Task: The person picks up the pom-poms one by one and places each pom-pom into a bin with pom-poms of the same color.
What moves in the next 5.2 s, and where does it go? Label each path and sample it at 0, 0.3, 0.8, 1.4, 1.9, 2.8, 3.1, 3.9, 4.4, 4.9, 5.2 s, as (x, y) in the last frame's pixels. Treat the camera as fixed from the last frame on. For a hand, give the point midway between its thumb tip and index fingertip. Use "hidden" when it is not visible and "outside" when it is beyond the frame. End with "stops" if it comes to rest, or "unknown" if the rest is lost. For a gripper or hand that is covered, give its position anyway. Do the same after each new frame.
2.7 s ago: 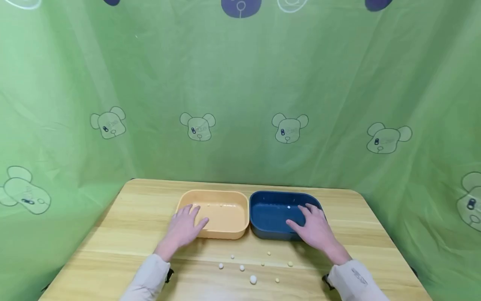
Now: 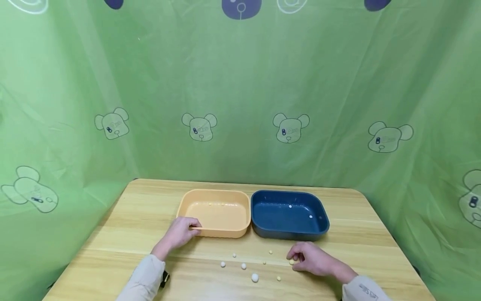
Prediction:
yellow pom-pom: (292, 262) (292, 262) (292, 261) (292, 258) (288, 255) (276, 241) (272, 237) (261, 228) (251, 226) (243, 222) (239, 222)
right hand: (300, 262) (301, 262) (301, 262) (300, 259) (298, 257) (287, 241) (282, 236) (269, 229) (261, 225) (254, 222) (250, 221)

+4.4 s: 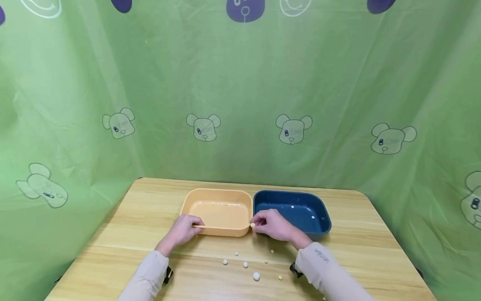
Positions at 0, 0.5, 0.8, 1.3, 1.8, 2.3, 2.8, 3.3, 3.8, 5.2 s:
yellow pom-pom: (253, 225) (245, 222) (241, 221) (238, 221) (237, 218) (238, 215) (237, 210) (238, 207) (238, 206) (244, 214)
right hand: (263, 225) (256, 222) (252, 221) (248, 220) (248, 218) (248, 215) (249, 211) (249, 207) (249, 207) (263, 216)

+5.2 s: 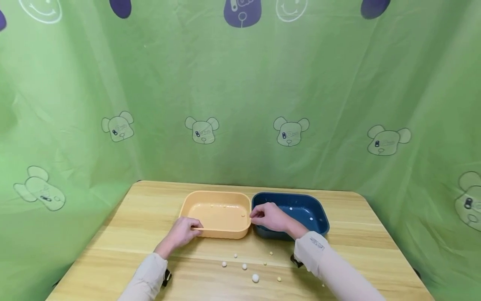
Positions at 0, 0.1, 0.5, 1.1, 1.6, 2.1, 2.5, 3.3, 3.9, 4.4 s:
yellow pom-pom: (279, 278) (279, 278) (279, 278) (279, 278) (279, 278) (279, 278) (279, 278) (278, 277) (281, 272) (279, 267)
right hand: (262, 218) (265, 221) (279, 238) (289, 265) (291, 275) (289, 278) (289, 278) (288, 277) (290, 273) (289, 269)

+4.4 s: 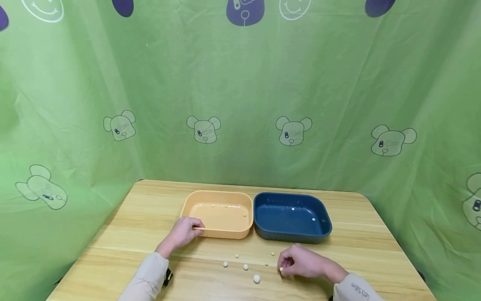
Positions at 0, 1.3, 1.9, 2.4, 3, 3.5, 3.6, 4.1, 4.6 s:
yellow pom-pom: (281, 268) (271, 246) (263, 236) (252, 228) (242, 225) (240, 224) stops
right hand: (291, 270) (280, 247) (272, 237) (263, 228) (253, 225) (252, 224) (251, 223) stops

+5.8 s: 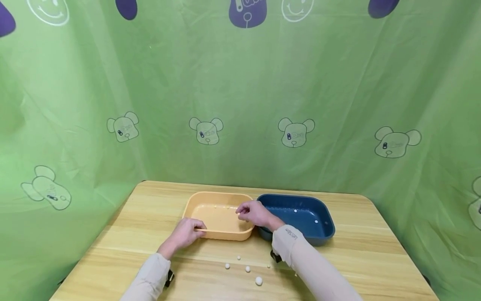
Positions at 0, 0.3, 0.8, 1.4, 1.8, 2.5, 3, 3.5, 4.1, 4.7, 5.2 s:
yellow pom-pom: (238, 214) (238, 212) (243, 230) stops
right hand: (250, 214) (249, 212) (249, 211) (255, 214) (271, 223) (287, 242) (289, 250) (288, 256) (286, 256) (287, 258) (289, 259)

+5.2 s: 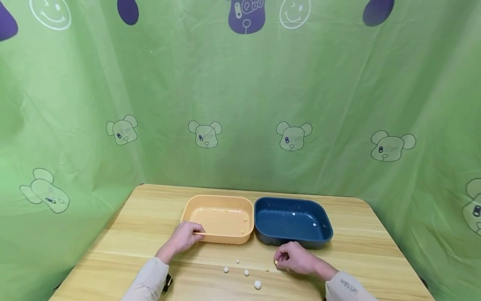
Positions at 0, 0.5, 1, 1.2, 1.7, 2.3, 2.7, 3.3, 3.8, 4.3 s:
yellow pom-pom: (276, 262) (273, 259) (270, 251) (267, 248) (262, 239) (253, 231) (248, 227) (243, 223) (241, 222) (240, 219)
right hand: (287, 262) (285, 259) (280, 251) (278, 248) (272, 239) (264, 231) (259, 228) (254, 223) (252, 222) (251, 219)

